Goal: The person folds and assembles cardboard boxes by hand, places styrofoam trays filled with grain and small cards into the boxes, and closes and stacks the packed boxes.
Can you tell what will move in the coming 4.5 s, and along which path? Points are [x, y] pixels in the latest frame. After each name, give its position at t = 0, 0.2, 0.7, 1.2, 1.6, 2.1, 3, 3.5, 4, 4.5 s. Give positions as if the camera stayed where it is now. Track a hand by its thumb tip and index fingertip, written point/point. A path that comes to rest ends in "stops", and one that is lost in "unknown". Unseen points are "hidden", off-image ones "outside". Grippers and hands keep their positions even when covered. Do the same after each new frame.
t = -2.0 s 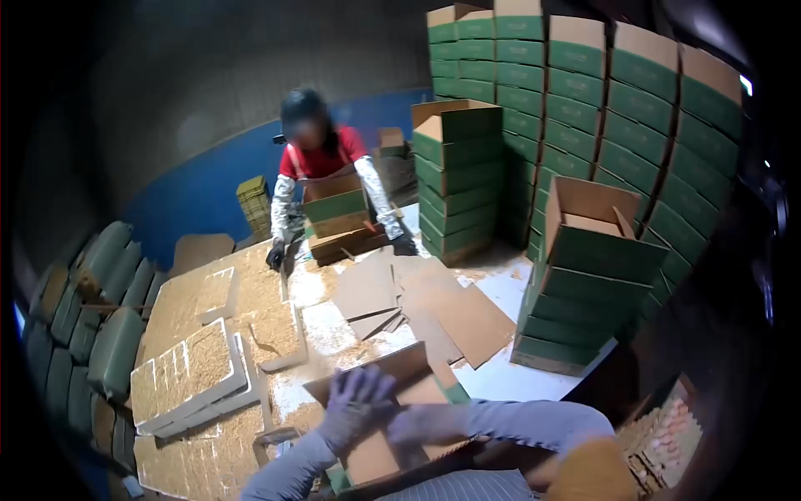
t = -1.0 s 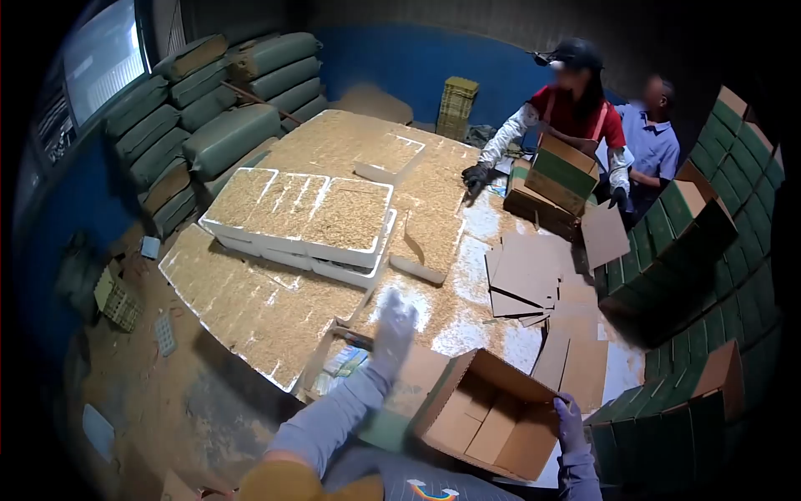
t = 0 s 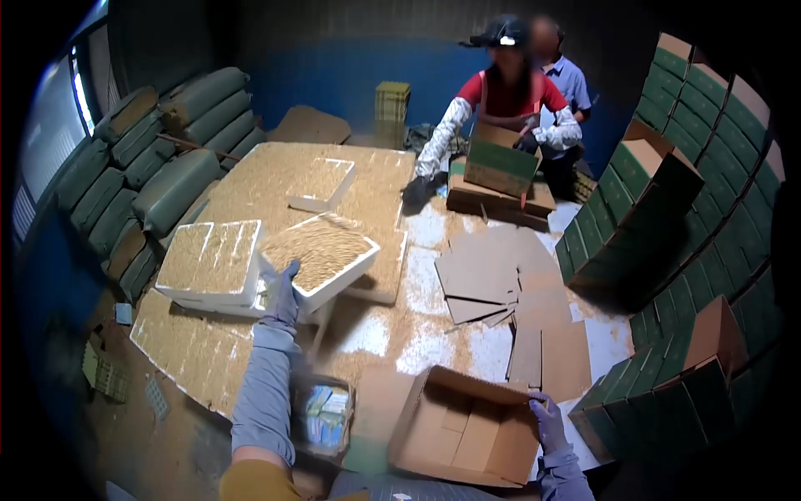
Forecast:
green cardboard box: [466, 428] [466, 431] [465, 423] [463, 469] [473, 436] [454, 435] stops
styrofoam tray of grain: [320, 257] [403, 281] [437, 297] [494, 406] [464, 433] [449, 430] [449, 430] [449, 430] [449, 430] hidden
brown cardboard sheet: [564, 359] [564, 359] [564, 359] [564, 359] [564, 359] [563, 359] [561, 378] [566, 381] [480, 418] [462, 439]
left hand: [301, 259]/[296, 260] [358, 278]/[340, 263] [373, 305]/[389, 307] [448, 409]/[445, 387] [432, 432]/[423, 395] [410, 433]/[413, 411] [308, 406]/[302, 408] [311, 413]/[297, 414] [393, 415]/[392, 404] [403, 410]/[413, 394]
right hand: [532, 404]/[529, 398] [529, 401]/[526, 396] [527, 392]/[524, 390] [526, 396]/[521, 385] [532, 388]/[526, 388] [546, 373]/[560, 362] [571, 403]/[575, 390] [579, 408]/[582, 397] [497, 457]/[483, 447] [542, 436]/[542, 417]

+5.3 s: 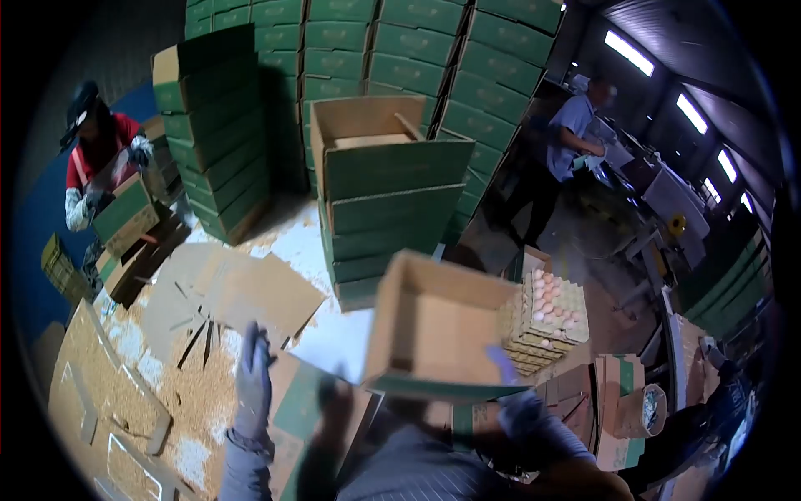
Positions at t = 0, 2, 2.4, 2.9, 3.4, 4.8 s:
green cardboard box: [444, 328] [390, 104] stops
green cardboard box: [313, 420] [300, 422] [274, 427] hidden hidden [263, 435]
left hand: [261, 344]/[256, 325] [289, 457]/[264, 445] [250, 458]/[219, 447] unknown
right hand: [484, 353]/[475, 345] [329, 389]/[327, 374] [329, 374]/[324, 367] unknown

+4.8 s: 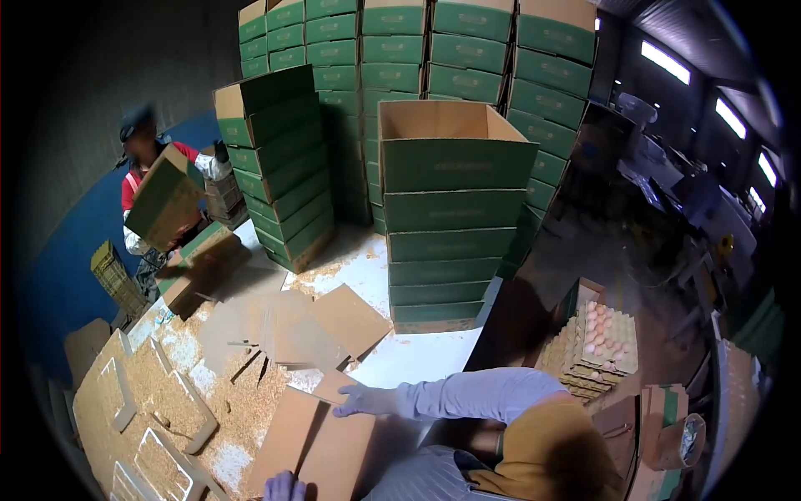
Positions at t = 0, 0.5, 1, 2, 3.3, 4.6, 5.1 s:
green cardboard box: [315, 445] [297, 444] [288, 453] [327, 464] [327, 464] [319, 441] [416, 412]
styrofoam tray of grain: [169, 470] [169, 470] [160, 464] [292, 428] [316, 451] hidden hidden
brown cardboard sheet: [352, 321] [352, 321] [352, 321] [352, 321] [342, 312] [327, 444] [418, 418]
left hand: outside/[290, 477] [247, 460]/[230, 456] [170, 476]/[176, 495] [252, 463]/[245, 449] outside [283, 472]/[286, 471] [324, 414]/[321, 405]
right hand: [334, 414]/[339, 389] [314, 379]/[317, 380] [316, 379]/[315, 378] [312, 365]/[310, 363] [366, 317]/[358, 304] [344, 409]/[341, 402] [466, 409]/[458, 392]

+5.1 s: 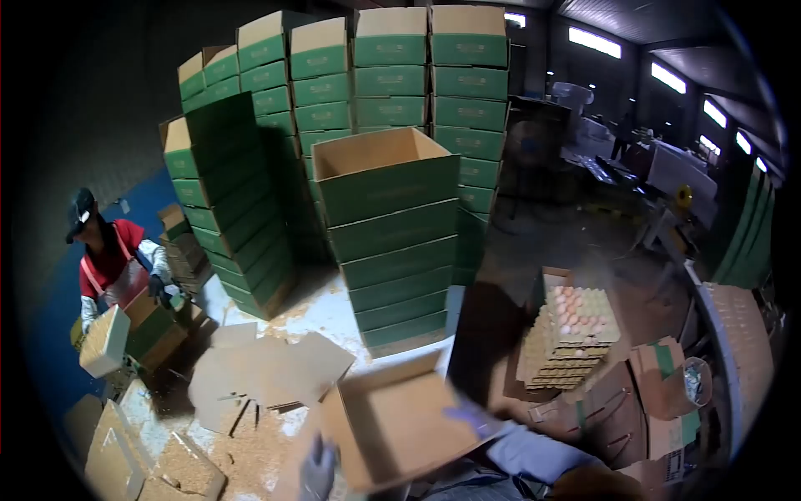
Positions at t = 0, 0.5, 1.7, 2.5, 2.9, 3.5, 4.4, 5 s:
green cardboard box: [403, 422] [497, 109] [369, 132] stops
green cardboard box: [300, 457] [300, 457] [296, 488] outside [288, 492] [300, 461] [288, 463] [300, 498]
styrofoam tray of grain: [185, 473] [185, 473] [185, 473] [185, 473] [185, 473] [185, 473] [192, 482] [229, 454]
brown cardboard sheet: [408, 430] [492, 97] hidden hidden hidden hidden hidden hidden
left hand: [318, 442]/[314, 435] [342, 206]/[339, 206] outside [319, 499]/[312, 470] [278, 488]/[234, 475] [259, 481]/[268, 489] outside outside/[219, 497]
right hand: [451, 410]/[440, 397] [546, 136]/[533, 137] [338, 404]/[332, 402] [352, 488]/[341, 486] [348, 440]/[316, 419] [313, 392]/[313, 396] [304, 394]/[308, 398] [267, 408]/[271, 412]

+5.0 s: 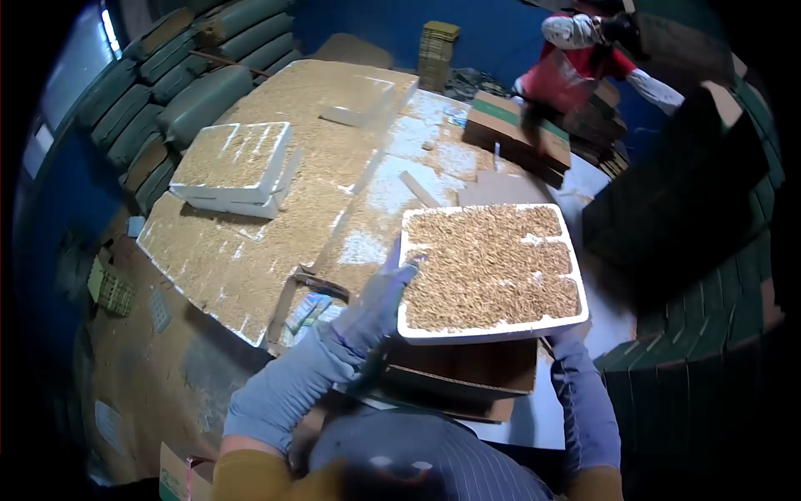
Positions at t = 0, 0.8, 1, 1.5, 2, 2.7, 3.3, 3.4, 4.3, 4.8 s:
green cardboard box: [457, 373] [457, 373] [457, 373] [457, 373] [457, 373] [446, 352] outside hidden hidden hidden
green cardboard box: [380, 325] [380, 325] [380, 325] [380, 325] [380, 325] [380, 325] [380, 325] [380, 325] [380, 325] [454, 366]
styrofoam tray of grain: [491, 271] [466, 351] [424, 370] [424, 370] [424, 370] hidden hidden hidden hidden hidden
brown cardboard sheet: [559, 318] [559, 318] [560, 308] [593, 311] [474, 336] [440, 355] outside hidden hidden hidden
left hand: [416, 292]/[419, 255] [429, 336]/[420, 308] [348, 321]/[341, 308] [296, 325]/[286, 322] [404, 332]/[399, 319] [402, 352]/[394, 331] [719, 294]/[714, 275] [752, 289]/[747, 277] [760, 297]/[752, 282] [428, 399]/[432, 360]
right hand: [535, 293]/[524, 293] [544, 353]/[563, 331] [558, 338]/[565, 323] [619, 324]/[623, 316] [477, 392]/[475, 385] [478, 363]/[498, 354] outside unknown

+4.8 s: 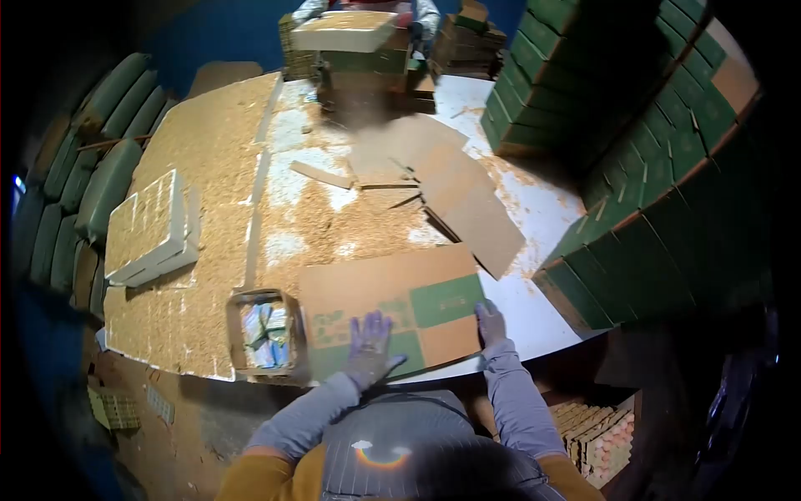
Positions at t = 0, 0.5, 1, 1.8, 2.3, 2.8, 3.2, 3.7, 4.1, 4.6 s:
green cardboard box: [392, 313] [383, 298] [403, 345] [418, 317] [392, 316] [398, 309] [404, 300] [398, 307] stops
styrofoam tray of grain: [203, 332] [203, 332] [203, 332] [203, 332] [203, 332] [204, 340] [202, 288] [413, 255] [399, 307] [393, 311]
brown cardboard sheet: [486, 233] [486, 233] [486, 233] [486, 233] [486, 233] [486, 233] [486, 233] [486, 233] [483, 234] [513, 211]
left hand: [400, 356]/[384, 319] [334, 274]/[320, 256] [365, 311]/[367, 267] [382, 385]/[389, 332] [245, 348]/[215, 346] [195, 365]/[186, 371] [170, 345]/[173, 326] [363, 276]/[345, 249] [361, 321]/[331, 296] [261, 334]/[252, 333]
right hand: [479, 308]/[486, 303] [510, 272]/[512, 252] [492, 307]/[498, 307] [480, 285]/[481, 260] [470, 243]/[459, 248] [471, 240]/[461, 245] [467, 236]/[458, 241] [467, 240]/[459, 230] [478, 248]/[481, 238] [537, 231]/[541, 224]

